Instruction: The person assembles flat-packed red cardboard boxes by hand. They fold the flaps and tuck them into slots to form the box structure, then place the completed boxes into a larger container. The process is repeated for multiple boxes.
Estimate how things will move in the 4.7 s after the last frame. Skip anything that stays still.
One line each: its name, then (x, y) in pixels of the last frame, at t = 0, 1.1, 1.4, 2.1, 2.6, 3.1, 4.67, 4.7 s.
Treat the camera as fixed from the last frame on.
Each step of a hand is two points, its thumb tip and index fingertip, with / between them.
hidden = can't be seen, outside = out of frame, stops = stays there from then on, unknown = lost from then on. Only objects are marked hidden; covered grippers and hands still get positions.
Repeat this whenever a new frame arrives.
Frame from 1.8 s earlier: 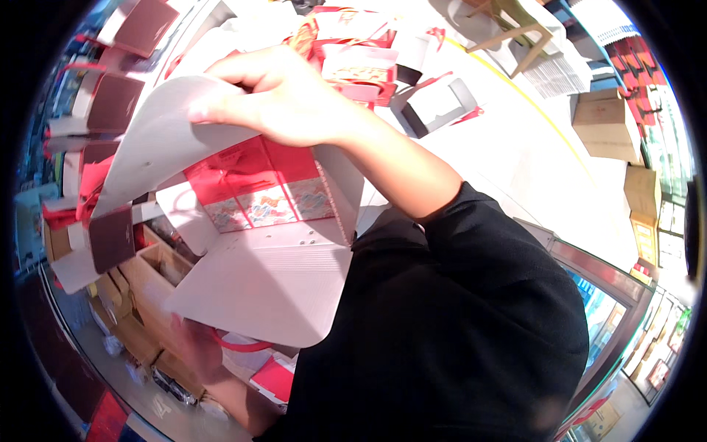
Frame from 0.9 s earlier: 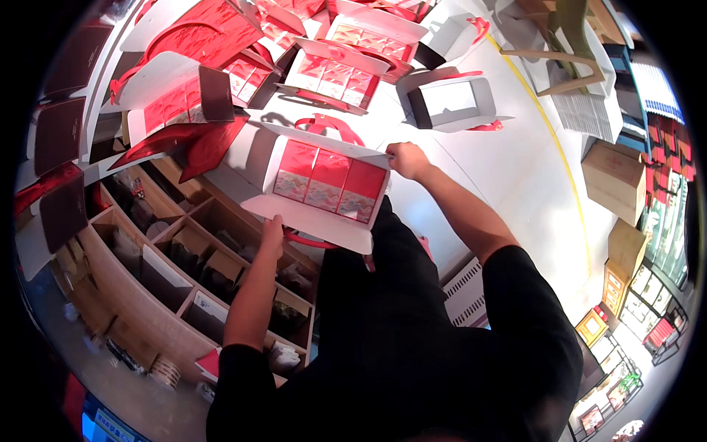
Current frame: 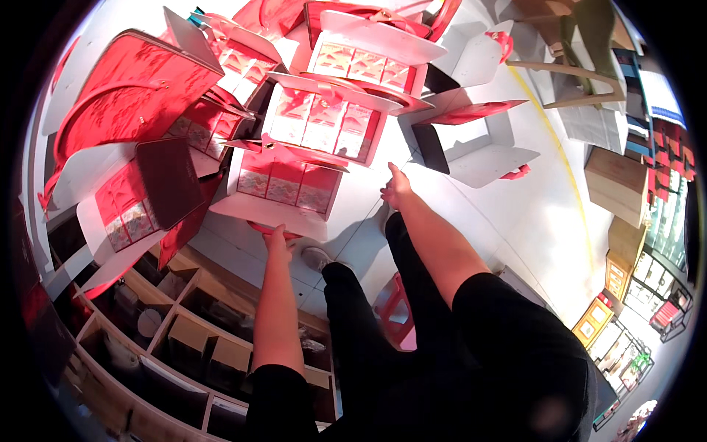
red gift carrier filled with small boxes: (282, 186) (299, 159) (299, 159) (299, 159) hidden hidden hidden hidden
red gift carrier with white interior: (462, 53) (462, 53) (472, 23) hidden outside outside (121, 416) (121, 416)
left hand: (282, 222)/(274, 222) (318, 319)/(319, 325) (340, 357)/(343, 364) (355, 299)/(357, 292) outside/(274, 413) outside/(224, 429) (308, 430)/(310, 428) (307, 429)/(310, 428)
right hand: (386, 164)/(392, 174) (477, 63)/(484, 71) (511, 47)/(510, 52) unknown

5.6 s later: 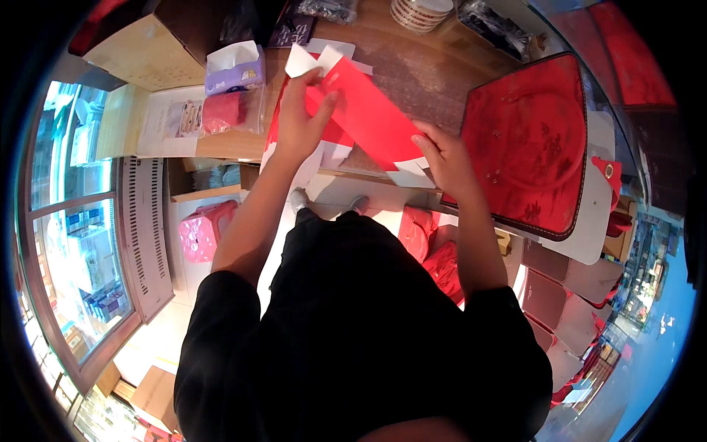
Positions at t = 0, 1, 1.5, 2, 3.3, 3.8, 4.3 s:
small red folding cardboard box: (362, 114) (357, 112) (372, 118) (398, 136) (437, 168) (420, 128) (383, 117)
left hand: (333, 96)/(322, 78) (337, 106)/(325, 105) (375, 129)/(336, 76) (382, 137)/(338, 60) (409, 174)/(404, 52) (405, 138)/(400, 37) (398, 146)/(421, 54)
right hand: (416, 137)/(412, 122) (380, 140)/(384, 106) (395, 165)/(405, 102) (410, 165)/(475, 86) (470, 181)/(492, 116) (521, 150)/(546, 108) (406, 78)/(382, 73)

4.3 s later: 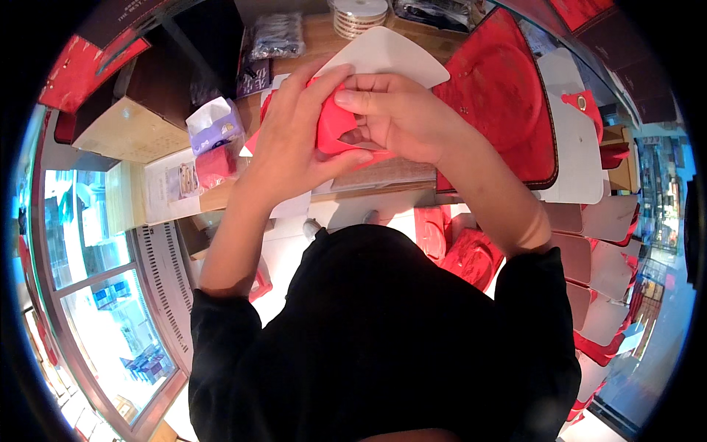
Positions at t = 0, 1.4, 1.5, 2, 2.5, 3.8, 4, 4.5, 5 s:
small red folding cardboard box: (337, 130) (361, 167) (362, 167) (362, 152) (363, 150) (356, 142) (355, 122) (344, 150) (341, 159)
left hand: (361, 151)/(346, 66) (326, 144)/(316, 118) (326, 138)/(317, 115) (338, 123)/(299, 81) (330, 120)/(313, 92) (341, 95)/(313, 49) (324, 90)/(308, 64) (307, 119)/(300, 105) (311, 126)/(304, 119)
right hand: (343, 91)/(325, 94) (386, 155)/(390, 114) (387, 147)/(392, 115) (394, 129)/(403, 88) (391, 134)/(396, 97) (383, 126)/(380, 80) (392, 103)/(389, 67) (405, 95)/(388, 71) (378, 117)/(378, 82)

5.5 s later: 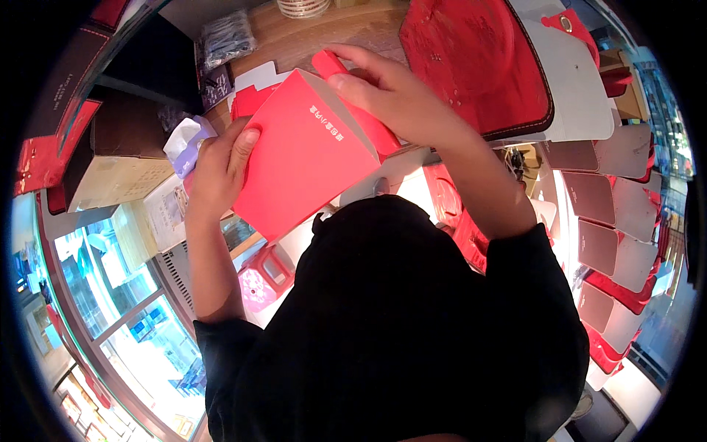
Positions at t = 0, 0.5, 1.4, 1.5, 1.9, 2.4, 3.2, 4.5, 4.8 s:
small red folding cardboard box: (307, 152) (305, 152) (304, 161) (299, 160) (325, 164) (279, 127) (318, 158) (322, 150) (319, 144)
left hand: (255, 128)/(260, 123) (257, 126)/(261, 124) (265, 127)/(263, 128) (268, 123)/(263, 124) (290, 117)/(281, 104) (225, 124)/(203, 107) (262, 128)/(246, 109) (275, 142)/(252, 95) (288, 117)/(257, 74)
right hand: (333, 83)/(325, 55) (332, 102)/(315, 63) (326, 121)/(333, 71) (330, 127)/(334, 76) (344, 101)/(345, 67) (359, 147)/(348, 97) (319, 104)/(322, 80) (348, 108)/(336, 74) (345, 112)/(326, 67)

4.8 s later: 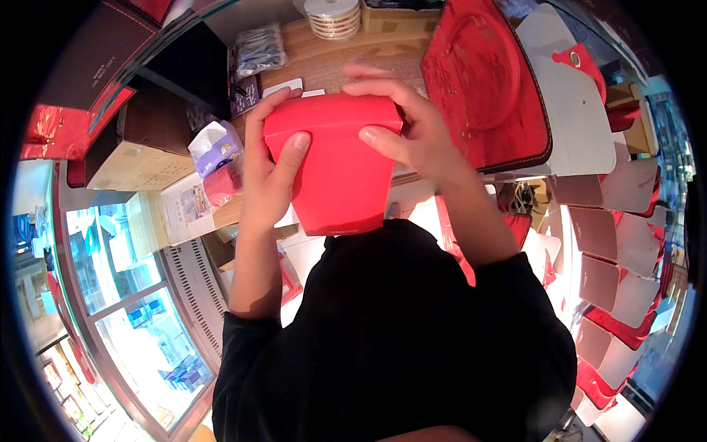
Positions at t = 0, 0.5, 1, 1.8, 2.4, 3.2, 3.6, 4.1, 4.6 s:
small red folding cardboard box: (337, 162) (333, 167) (326, 164) (321, 172) (321, 177) (335, 163) (329, 165) (336, 184) (496, 220)
left hand: (312, 136)/(288, 93) (317, 138)/(295, 98) (296, 130)/(290, 102) (299, 127)/(296, 104) (303, 126)/(298, 99) (278, 125)/(275, 102) (286, 134)/(284, 116) (319, 186)/(314, 156) (483, 261)/(515, 189)
right hand: (362, 137)/(349, 95) (348, 138)/(318, 102) (336, 120)/(310, 81) (339, 124)/(307, 92) (343, 141)/(307, 96) (358, 132)/(348, 89) (359, 143)/(343, 118) (367, 195)/(346, 168) (504, 295)/(588, 228)

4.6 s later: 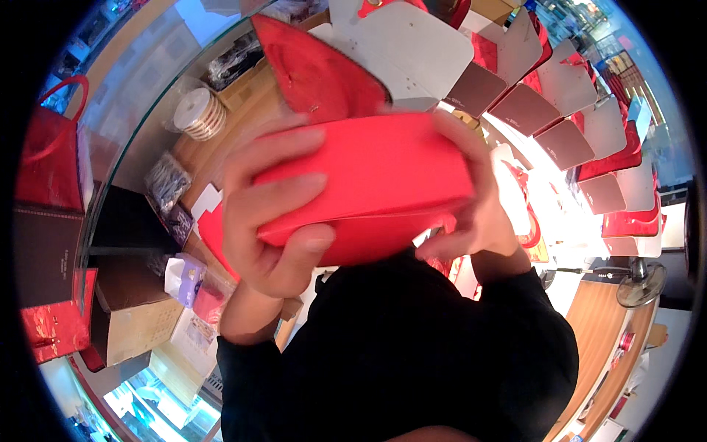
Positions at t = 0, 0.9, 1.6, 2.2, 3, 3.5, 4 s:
red gift carrier with white interior: (359, 72) (359, 72) (368, 103) (357, 103) (358, 96) (352, 83) (352, 83)
small red folding cardboard box: (362, 186) (438, 35) (406, 25) (318, 68) (323, 83) (326, 72) hidden
small red folding cardboard box: (215, 232) (215, 232) (215, 232) (215, 232) (215, 232) (215, 232) (238, 233)
left hand: (339, 227)/(315, 161) (426, 79)/(435, 38) (372, 116)/(367, 95) (335, 139)/(333, 124) (326, 141)/(332, 126) (349, 139)/(320, 112) (273, 275)/(259, 270)
right hand: (422, 234)/(442, 120) (490, 67)/(524, 6) (427, 37)/(431, 19) (333, 73)/(321, 53) (329, 90)/(305, 85) (327, 53)/(323, 40) (264, 236)/(266, 209)

